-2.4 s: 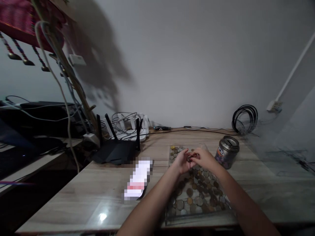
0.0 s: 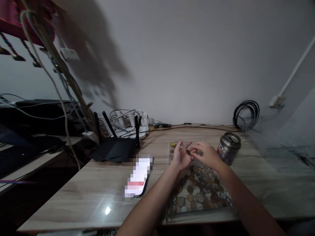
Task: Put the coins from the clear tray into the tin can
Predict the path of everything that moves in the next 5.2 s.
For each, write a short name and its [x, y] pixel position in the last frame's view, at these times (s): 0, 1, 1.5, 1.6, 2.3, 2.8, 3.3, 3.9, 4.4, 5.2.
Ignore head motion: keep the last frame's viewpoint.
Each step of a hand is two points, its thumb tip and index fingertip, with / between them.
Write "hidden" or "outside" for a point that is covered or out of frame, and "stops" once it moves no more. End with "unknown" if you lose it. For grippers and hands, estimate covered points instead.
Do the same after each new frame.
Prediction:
left hand: [182, 141]/[192, 142] [194, 156]/[193, 152] [188, 153]/[181, 145] [190, 158]/[184, 150] [187, 172]/[188, 166] [185, 173]/[187, 173] [187, 193]/[188, 174] [190, 198]/[191, 189] [193, 193]/[194, 190] [178, 170]/[179, 172]
right hand: [194, 152]/[192, 150] [203, 149]/[199, 148] [190, 156]/[192, 149] [190, 160]/[192, 153] [188, 178]/[184, 170] [197, 184]/[191, 185] [197, 200]/[193, 182] [203, 206]/[193, 189] [205, 204]/[201, 201] [186, 204]/[187, 197]

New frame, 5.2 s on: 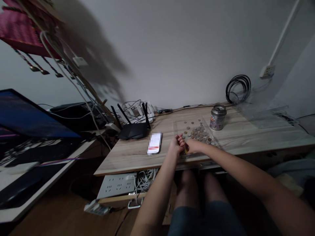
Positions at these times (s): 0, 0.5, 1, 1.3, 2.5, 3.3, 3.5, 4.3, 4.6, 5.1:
handful of coins: [180, 141] [175, 138] [173, 140] [174, 140] [186, 129] [185, 128] [187, 128] [188, 130] [188, 130] [187, 127]
small coin: hidden hidden hidden hidden [187, 122] [214, 106] hidden hidden hidden hidden
small coin: hidden hidden hidden hidden hidden hidden hidden [212, 105] [218, 108] hidden
left hand: [179, 136]/[179, 135] [174, 133]/[174, 132] [175, 135]/[173, 134] [175, 134]/[175, 133] [188, 125]/[190, 125] [189, 124]/[190, 124] [192, 123]/[193, 127] [194, 124]/[194, 130] [193, 127]/[194, 129] [191, 121]/[190, 127]
right hand: [187, 154]/[188, 152] [186, 155]/[182, 153] unknown

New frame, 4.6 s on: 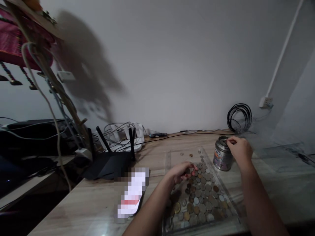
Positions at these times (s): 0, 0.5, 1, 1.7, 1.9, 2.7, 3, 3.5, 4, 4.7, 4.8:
small coin: hidden [191, 159] [219, 140] hidden hidden hidden hidden hidden hidden hidden hidden
small coin: hidden hidden hidden hidden [190, 160] [226, 140] hidden hidden hidden hidden hidden
small coin: hidden hidden hidden hidden hidden hidden hidden [190, 160] [225, 140] hidden hidden
small coin: hidden hidden hidden hidden hidden hidden hidden hidden hidden [204, 147] [222, 137]
left hand: [195, 166]/[198, 170] [192, 157]/[191, 165] [190, 158]/[194, 163] [192, 158]/[194, 164] [192, 156]/[191, 165] [194, 164]/[197, 167] [192, 156]/[192, 164] [191, 156]/[193, 167] [193, 163]/[196, 169] [190, 154]/[193, 167] [189, 156]/[194, 167]
right hand: [229, 141]/[229, 141] [190, 162]/[189, 163] [218, 141]/[217, 140] [201, 150]/[199, 148] [188, 164]/[189, 166] [228, 139]/[229, 141] [200, 151]/[198, 148] [191, 162]/[190, 164] [228, 140]/[228, 142] [206, 146]/[207, 146] [221, 137]/[223, 138]

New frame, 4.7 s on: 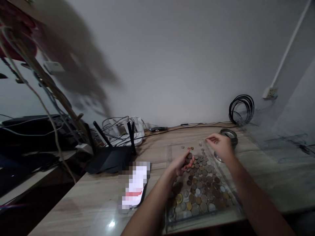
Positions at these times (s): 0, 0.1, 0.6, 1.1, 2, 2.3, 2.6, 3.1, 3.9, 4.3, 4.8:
small coin: [206, 140] [224, 130] [223, 132] hidden hidden hidden hidden hidden hidden hidden hidden
small coin: hidden hidden hidden hidden [192, 152] [226, 130] [227, 133] hidden hidden hidden hidden
small coin: hidden hidden hidden hidden hidden hidden hidden [191, 156] [229, 133] hidden hidden
left hand: [190, 148]/[194, 160] [190, 149]/[195, 160] [193, 151]/[196, 158] [188, 148]/[195, 157] [192, 148]/[196, 154] [187, 152]/[191, 151] [188, 156]/[192, 151] [195, 162]/[193, 150] [190, 158]/[191, 150] [188, 148]/[195, 152] [187, 148]/[196, 151]
right hand: [208, 140]/[208, 140] [223, 130]/[225, 131] [226, 130]/[229, 129] [200, 145]/[199, 146] [191, 153]/[189, 154] [226, 132]/[226, 131] [230, 134]/[230, 133] [192, 157]/[188, 161] [230, 133]/[229, 133] [188, 162]/[187, 160] [226, 130]/[226, 130]

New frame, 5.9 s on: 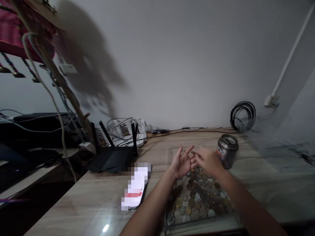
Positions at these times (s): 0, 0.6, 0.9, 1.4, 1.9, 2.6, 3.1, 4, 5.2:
handful of coins: hidden hidden hidden hidden hidden hidden [186, 192] [163, 197] [167, 197]
left hand: [183, 146]/[195, 146] [189, 151]/[192, 151] [196, 179]/[200, 177] [191, 194]/[193, 189] [203, 203]/[203, 197] [203, 195]/[201, 194] [184, 181]/[191, 180] [165, 188]/[165, 179] [166, 188]/[166, 181]
right hand: [199, 153]/[197, 155] [216, 144]/[213, 144] [195, 193]/[192, 179] [210, 206]/[204, 195] [216, 207]/[211, 196] [226, 211]/[219, 210] [189, 171]/[191, 172] [186, 201]/[184, 197] unknown

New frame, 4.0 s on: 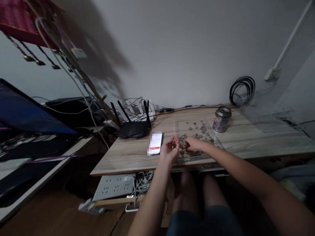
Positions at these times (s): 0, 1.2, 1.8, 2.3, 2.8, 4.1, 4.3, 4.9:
handful of coins: [173, 146] [175, 146] [181, 145] [182, 144] [183, 144] [184, 145] [184, 144] [192, 133]
left hand: [174, 141]/[173, 136] [174, 141]/[174, 137] [179, 140]/[180, 136] [182, 139]/[182, 139] [183, 139]/[184, 139] [184, 140]/[185, 139] [184, 140]/[185, 138] [193, 128]/[197, 131]

